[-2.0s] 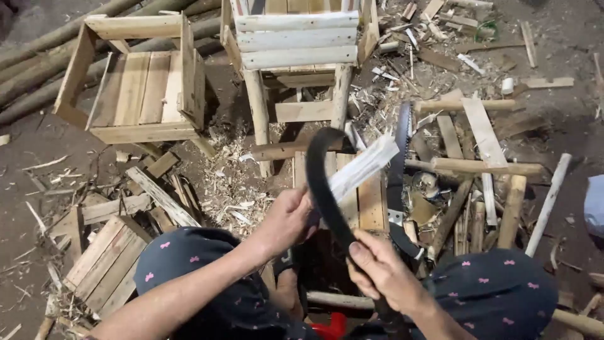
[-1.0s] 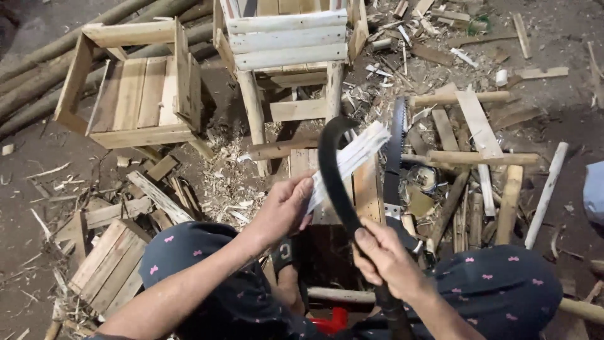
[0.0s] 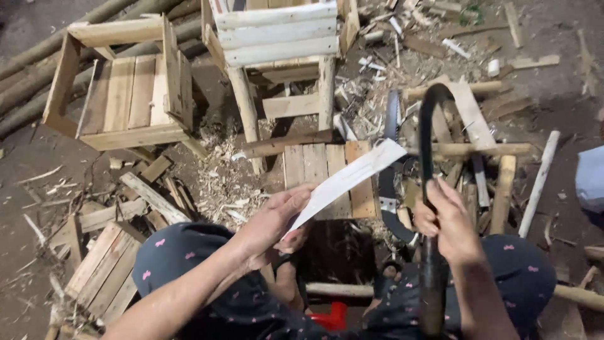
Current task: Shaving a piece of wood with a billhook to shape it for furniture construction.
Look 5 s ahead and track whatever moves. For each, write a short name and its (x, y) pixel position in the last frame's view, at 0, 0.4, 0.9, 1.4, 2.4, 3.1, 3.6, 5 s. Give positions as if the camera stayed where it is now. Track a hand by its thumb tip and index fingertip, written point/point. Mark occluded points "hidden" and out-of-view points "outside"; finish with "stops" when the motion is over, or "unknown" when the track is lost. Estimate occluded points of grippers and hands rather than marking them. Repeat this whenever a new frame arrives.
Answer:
black curved billhook: (428, 196) (365, 221) (374, 211) (349, 232) (394, 209) (365, 216) (336, 227) (340, 234)
pale flat strip of wood: (345, 180) (344, 176) (349, 184) (351, 179) (360, 193) (343, 180) (348, 188) (359, 196)
left hand: (307, 194)/(325, 186) (311, 196)/(329, 187) (317, 201)/(331, 188) (318, 198)/(334, 204) (342, 221)/(348, 211) (326, 217)/(339, 195) (321, 219)/(305, 232) (322, 233)/(324, 238)
right hand: (429, 183)/(417, 181) (369, 230)/(355, 223) (377, 216)/(360, 219) (353, 242)/(341, 247) (388, 219)/(396, 174) (366, 223)/(359, 230) (341, 238)/(338, 251) (346, 249)/(345, 265)

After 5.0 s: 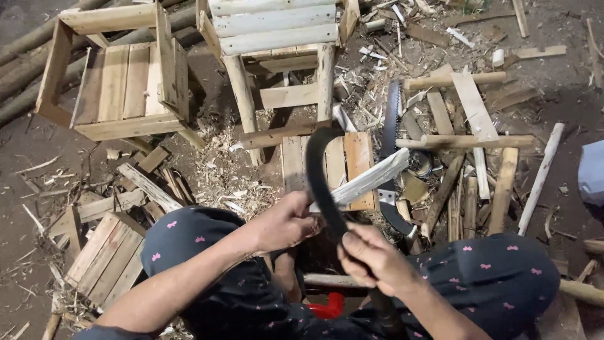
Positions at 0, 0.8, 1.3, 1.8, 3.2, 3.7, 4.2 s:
black curved billhook: (337, 226) (366, 208) (428, 193) (370, 212) (356, 220) (428, 195) (356, 221)
pale flat strip of wood: (356, 188) (347, 193) (340, 189) (351, 180) (343, 190) (340, 189) (347, 191)
left hand: (318, 225)/(320, 230) (317, 227)/(333, 199) (310, 219)/(328, 204) (326, 191)/(347, 190) (320, 200)/(339, 186) (312, 200)/(329, 186) (332, 226)/(342, 189)
right hand: (342, 241)/(342, 257) (366, 218)/(366, 230) (430, 189)/(420, 203) (372, 225)/(371, 242) (360, 231)/(359, 250) (432, 188)/(424, 203) (363, 224)/(359, 246)

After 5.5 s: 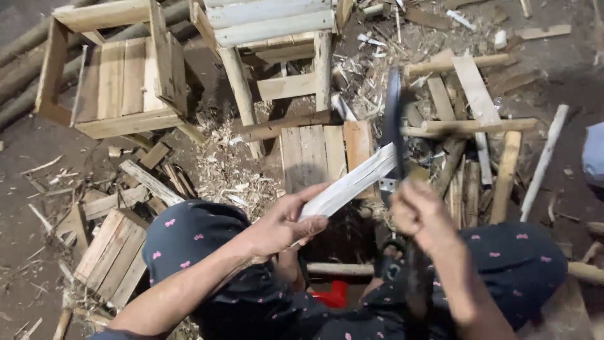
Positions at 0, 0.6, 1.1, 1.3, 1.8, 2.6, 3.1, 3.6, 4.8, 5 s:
black curved billhook: (401, 184) (370, 204) (349, 212) (372, 201) (387, 200) (349, 216) (377, 197) (373, 205) (370, 202) (370, 198)
pale flat strip of wood: (345, 189) (355, 183) (355, 181) (354, 185) (357, 182) (359, 176) (354, 183) (351, 189) (348, 207) (348, 212)
left hand: (325, 221)/(336, 184) (334, 221)/(346, 178) (331, 217)/(345, 184) (332, 216)/(346, 186) (328, 215)/(340, 180) (332, 212)/(349, 184) (331, 217)/(340, 182) (326, 219)/(339, 190) (338, 216)/(355, 198) (343, 214)/(360, 206)
right hand: (404, 181)/(398, 196) (368, 213)/(372, 230) (358, 219)/(355, 227) (374, 204)/(371, 216) (390, 201)/(385, 219) (353, 230)/(354, 245) (379, 200)/(370, 218) (367, 208)/(359, 220) (368, 209)/(366, 226) (368, 206)/(367, 221)

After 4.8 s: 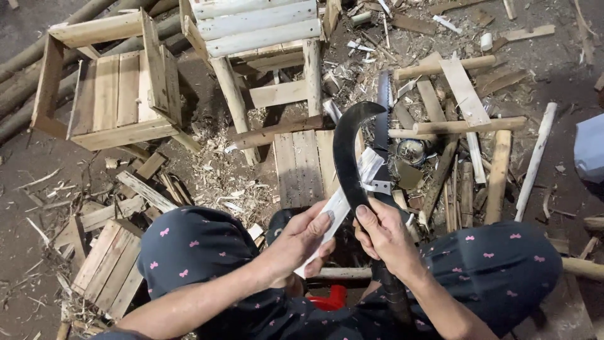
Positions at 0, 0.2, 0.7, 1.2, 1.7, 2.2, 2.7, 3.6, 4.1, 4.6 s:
black curved billhook: (359, 203) (359, 199) (361, 202) (341, 209) (361, 202) (362, 205) (374, 201) (384, 196) (363, 207) (356, 206)
pale flat strip of wood: (337, 209) (337, 214) (333, 201) (335, 193) (339, 204) (339, 199) (314, 185) (323, 201) (327, 197) (328, 194)
left hand: (327, 218)/(344, 200) (332, 216)/(349, 207) (325, 207)/(341, 192) (320, 206)/(336, 198) (326, 217)/(344, 202) (328, 218)/(339, 197) (299, 211)/(311, 187) (312, 210)/(329, 202) (317, 206)/(331, 200) (319, 208)/(333, 196)
right hand: (357, 210)/(356, 228) (357, 207)/(357, 223) (363, 206)/(348, 212) (348, 217)/(338, 221) (358, 213)/(362, 200) (352, 214)/(365, 180) (364, 208)/(374, 169) (383, 199)/(386, 166) (358, 215)/(382, 164) (347, 213)/(361, 168)

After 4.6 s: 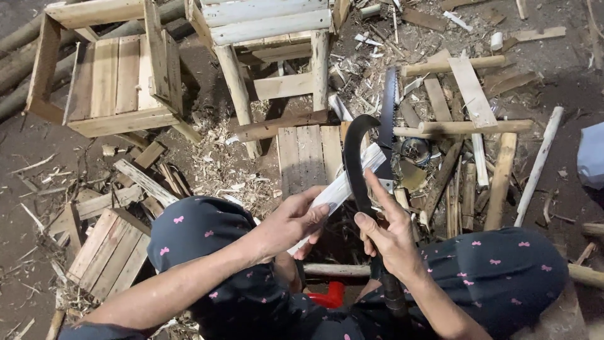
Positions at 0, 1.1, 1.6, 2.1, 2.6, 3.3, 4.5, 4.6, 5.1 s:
black curved billhook: (364, 207) (404, 195) (410, 194) (365, 212) (387, 210) (356, 214) (325, 225) (346, 212) (400, 193)
pale flat strip of wood: (336, 194) (339, 196) (342, 193) (291, 143) (328, 181) (337, 198) (340, 192) (343, 190) (339, 194)
left hand: (326, 208)/(340, 196) (325, 205)/(340, 192) (313, 204)/(324, 172) (331, 168)/(335, 163) (318, 185)/(330, 182) (318, 198)/(334, 212) (307, 226)/(315, 224) (310, 223)/(334, 192) (301, 232)/(327, 208)
right hand: (355, 214)/(371, 168) (397, 192)/(423, 156) (412, 197)/(405, 160) (371, 219)/(359, 187) (392, 210)/(380, 214) (356, 223)/(354, 234) (330, 238)/(329, 252) (347, 219)/(349, 238) (402, 185)/(391, 204)

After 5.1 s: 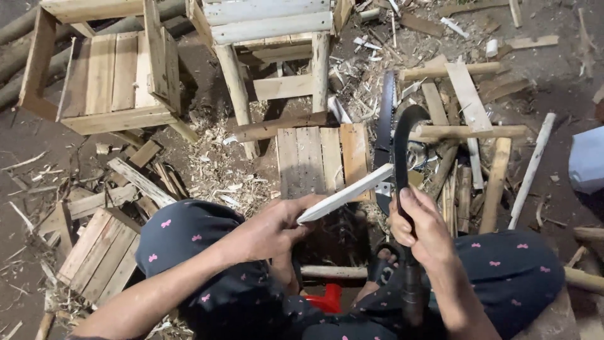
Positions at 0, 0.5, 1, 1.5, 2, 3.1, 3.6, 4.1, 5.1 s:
black curved billhook: (403, 195) (341, 223) (364, 210) (396, 193) (341, 216) (346, 213) (373, 205) (364, 209) (351, 223)
pale flat strip of wood: (344, 195) (363, 189) (356, 189) (351, 191) (347, 192) (344, 191) (339, 196) (338, 199) (344, 196)
left hand: (306, 234)/(332, 210) (325, 231)/(322, 214) (316, 224)/(343, 201) (307, 225)/(335, 201) (334, 221)/(347, 197) (331, 223)/(341, 191) (326, 225)/(342, 199) (323, 228)/(338, 199) (329, 195)/(346, 205)
right hand: (405, 188)/(394, 207) (347, 230)/(338, 245) (368, 209)/(358, 228) (396, 187)/(393, 204) (344, 228)/(352, 243) (349, 230)/(357, 226) (372, 204)/(374, 212) (368, 207)/(368, 221) (357, 236)/(354, 251)

